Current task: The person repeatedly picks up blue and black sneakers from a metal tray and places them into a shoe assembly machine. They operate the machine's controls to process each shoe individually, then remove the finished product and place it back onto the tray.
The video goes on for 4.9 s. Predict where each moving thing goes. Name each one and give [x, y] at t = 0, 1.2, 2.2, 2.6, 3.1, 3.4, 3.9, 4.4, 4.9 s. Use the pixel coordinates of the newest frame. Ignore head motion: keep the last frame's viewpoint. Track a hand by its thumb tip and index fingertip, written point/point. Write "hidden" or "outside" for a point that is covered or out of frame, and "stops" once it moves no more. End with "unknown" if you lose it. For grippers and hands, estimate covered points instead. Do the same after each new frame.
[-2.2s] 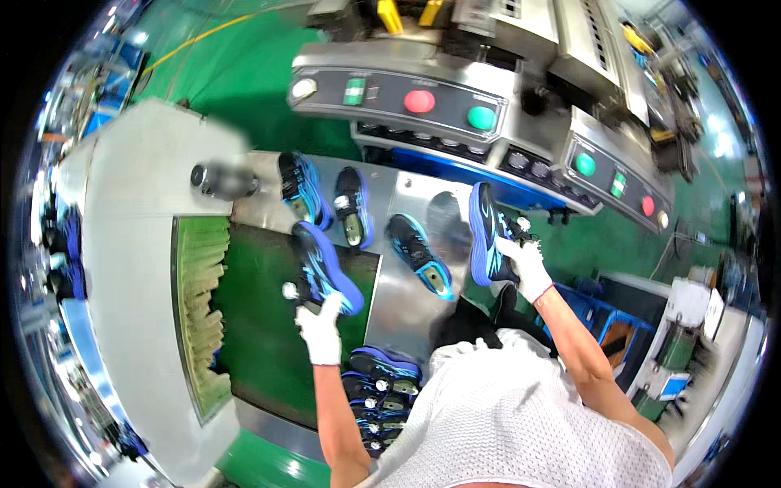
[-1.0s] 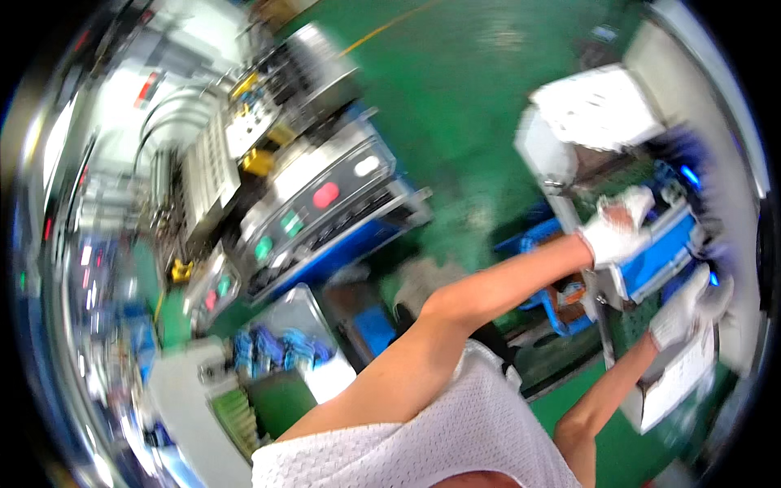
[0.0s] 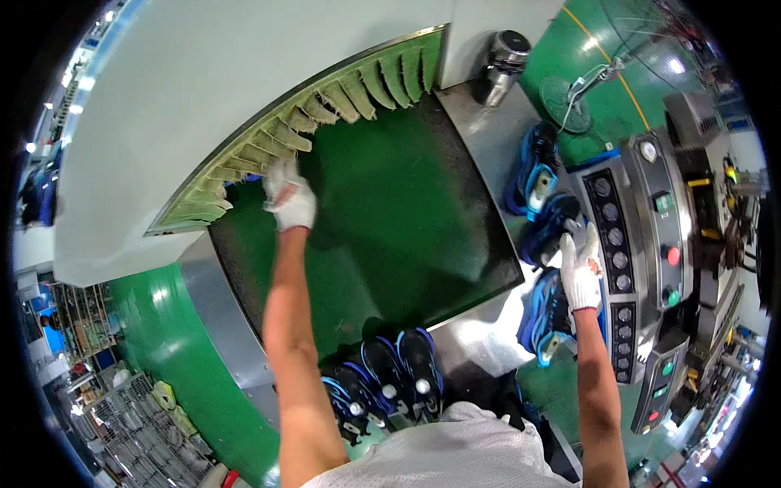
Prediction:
black and blue laced sneaker: [249, 179] [545, 311] [692, 355] [758, 242] [682, 171] [680, 166] [722, 207] [722, 207] hidden
black and blue sneaker with lace dial: hidden hidden [701, 172] [685, 199] [468, 349] [464, 327] [469, 313] [477, 334] [477, 334]
left hand: [299, 178]/[292, 160] [558, 332]/[560, 329] [709, 173]/[705, 142] [681, 205]/[684, 170] [469, 358]/[443, 345] [479, 331]/[455, 326] [486, 334]/[462, 324] [424, 379]/[427, 373] [416, 371]/[420, 363]
right hand: [564, 240]/[591, 225] [513, 357]/[526, 334] [671, 383]/[668, 379] [737, 231]/[735, 224] [678, 152]/[677, 154] [687, 148]/[685, 147] [627, 267]/[648, 227] [551, 346]/[568, 310] [516, 397]/[533, 368]

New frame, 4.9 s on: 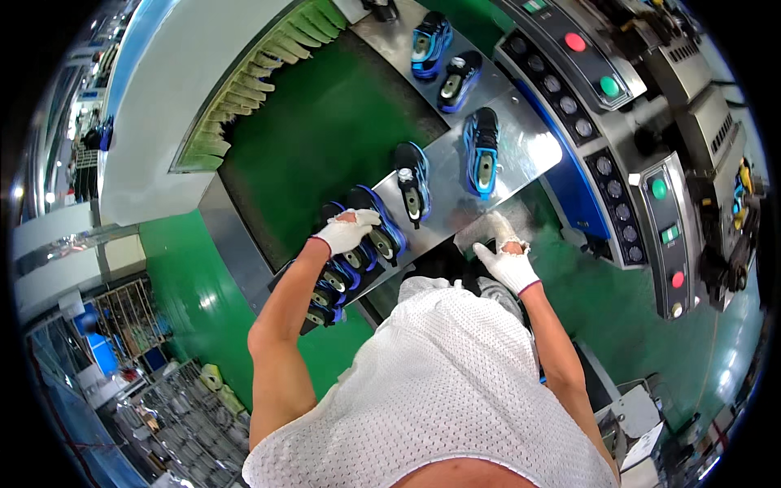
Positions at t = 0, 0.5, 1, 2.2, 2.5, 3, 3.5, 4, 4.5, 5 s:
black and blue sneaker with lace dial: [412, 182] [412, 182] [412, 182] [412, 177] [412, 181] [410, 177] [412, 175] [559, 240] [566, 469] outside
black and blue sneaker with lace dial: [317, 314] [317, 314] [317, 314] [317, 314] [317, 314] [302, 307] [279, 244] [507, 216] [597, 424] [608, 471]
left hand: [368, 229]/[375, 224] [396, 272]/[384, 255] [409, 329]/[400, 320] [337, 287]/[316, 300] [346, 300]/[323, 308] [317, 306]/[315, 324] [280, 259]/[281, 273] [489, 225]/[459, 222] [585, 410]/[601, 382] [583, 475]/[595, 465]
right hand: [477, 250]/[491, 217] [516, 262]/[529, 239] [501, 257]/[512, 246] [412, 198]/[440, 173] [420, 203]/[442, 172] [423, 212]/[437, 178] [431, 179]/[433, 181] [551, 265]/[549, 260] [550, 458]/[550, 451] outside

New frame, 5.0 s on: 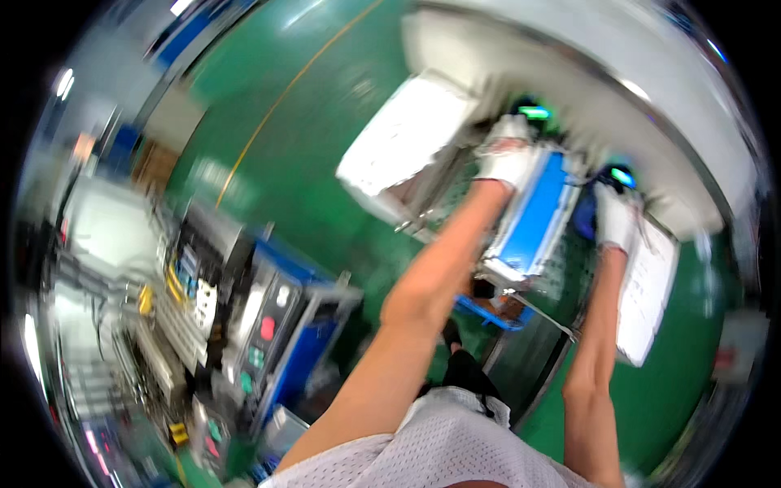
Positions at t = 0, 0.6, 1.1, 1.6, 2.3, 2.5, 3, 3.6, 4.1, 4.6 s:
black and blue laced sneaker: [301, 442] [301, 442] [297, 436] [283, 430] [277, 436] stops
black and blue sneaker with lace dial: [604, 201] hidden hidden hidden [577, 250] [577, 250] hidden hidden hidden hidden
black and blue laced sneaker: [190, 287] [190, 287] [190, 287] [190, 287] [190, 287] [190, 287] [210, 251] [223, 400] [336, 474] [336, 465]
black and blue sneaker with lace dial: [519, 126] hidden hidden hidden [464, 181] [464, 181] hidden hidden hidden hidden
black and blue laced sneaker: hidden hidden hidden outside [255, 462] [217, 362] [295, 304] [203, 240] [192, 240] [200, 221]
left hand: [554, 159]/[534, 139] outside outside outside [261, 457]/[242, 446] [193, 360]/[179, 345] [206, 238]/[198, 236] [225, 419]/[210, 407] [339, 472]/[333, 481] [348, 455]/[349, 469]
right hand: [612, 194]/[622, 204] [354, 350]/[344, 333] [308, 428]/[295, 413] [292, 425]/[280, 409] [238, 449]/[249, 465] [237, 377]/[230, 365] [309, 337]/[311, 330] [196, 242]/[203, 229] [196, 257]/[193, 234] [274, 385]/[249, 366]

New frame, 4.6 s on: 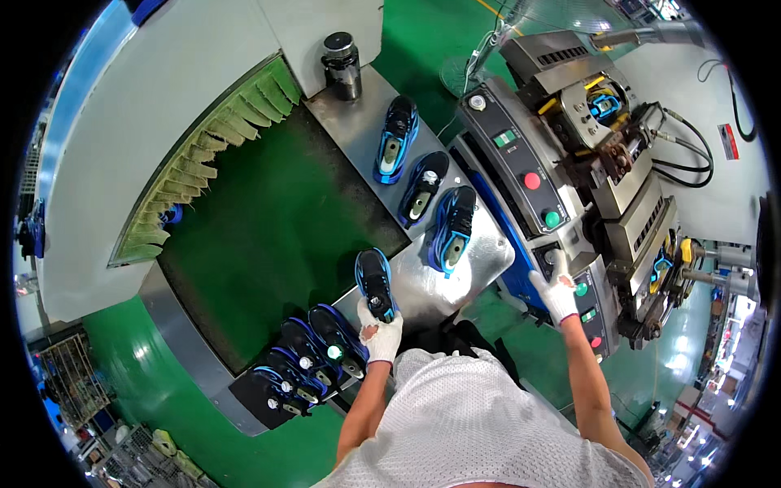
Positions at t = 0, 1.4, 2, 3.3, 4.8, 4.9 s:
black and blue laced sneaker: [603, 105] [603, 105] [603, 105] [600, 96] [413, 269] [413, 269]
black and blue laced sneaker: [376, 284] [412, 272] [412, 272] [412, 272] [461, 228] [457, 226]
black and blue laced sneaker: [171, 216] [173, 229] [275, 260] [656, 265] [611, 107] [611, 107]
left hand: [397, 314]/[364, 297] [157, 222]/[152, 227] [263, 255]/[262, 253] [611, 98]/[589, 62] [469, 270]/[456, 245] [462, 262]/[443, 234]
right hand: [532, 278]/[559, 253] [484, 244]/[498, 248] [455, 262]/[483, 233] [644, 292]/[638, 274] [526, 234]/[544, 200] [511, 247]/[538, 215]

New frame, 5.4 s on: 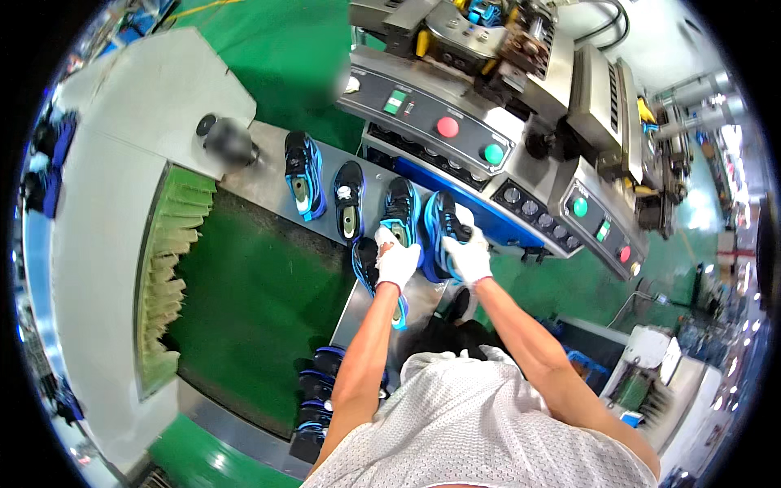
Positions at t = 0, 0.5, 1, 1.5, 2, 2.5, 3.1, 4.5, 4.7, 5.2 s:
black and blue sneaker with lace dial: [349, 200] [349, 200] [349, 200] [349, 200] [346, 192] [356, 188] [459, 291] [330, 432] [333, 429] [465, 340]
black and blue laced sneaker: [442, 234] [582, 348] [598, 446] [612, 445] stops
black and blue laced sneaker: [400, 216] [578, 324] [644, 390] [647, 407] stops
black and blue sneaker with lace dial: [328, 436] [328, 436] [328, 436] [328, 436] [328, 436] [328, 436] [328, 436] [324, 452] [326, 463] [419, 338]
left hand: [416, 251]/[384, 233] [554, 349]/[555, 313] [631, 398]/[638, 388] [529, 307]/[523, 294] [355, 219]/[328, 199] [355, 199]/[328, 195] [469, 319]/[433, 316] [343, 448]/[338, 457] [337, 460]/[336, 460] [427, 375]/[404, 355]
right hand: [445, 243]/[465, 227] [587, 361]/[587, 360] [616, 446]/[612, 456] [608, 334]/[615, 323] [513, 290]/[520, 271] [490, 257]/[491, 238] [455, 291]/[454, 290] [339, 443]/[339, 422] [344, 440]/[340, 414] [478, 374]/[493, 335]

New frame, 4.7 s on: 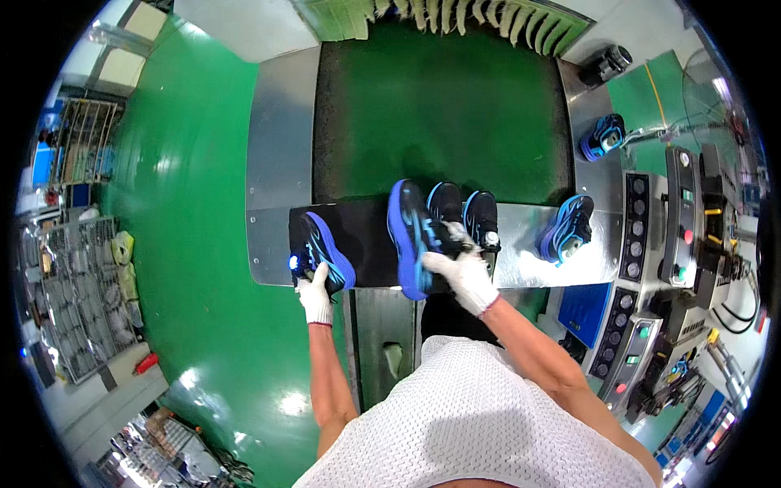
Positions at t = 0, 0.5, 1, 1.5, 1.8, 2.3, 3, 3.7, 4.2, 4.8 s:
black and blue sneaker with lace dial: [417, 238] [606, 318] outside outside hidden hidden hidden hidden hidden hidden
black and blue sneaker with lace dial: [322, 251] [582, 272] outside outside hidden hidden hidden hidden hidden hidden
black and blue laced sneaker: hidden hidden hidden hidden hidden hidden hidden [516, 148] [648, 343] [607, 417]
left hand: [330, 262]/[316, 262] [557, 297]/[556, 270] [527, 484]/[540, 482] outside [555, 411]/[556, 405] [488, 119]/[496, 110] [348, 30]/[336, 27] [520, 131]/[516, 123] [685, 331]/[702, 318] [666, 356]/[671, 343]
right hand: [430, 255]/[442, 239] [579, 334]/[594, 328] outside outside [562, 440]/[567, 443] [579, 272]/[592, 260] [478, 128]/[480, 102] [530, 177]/[531, 160] [645, 358]/[631, 355] [603, 424]/[593, 426]

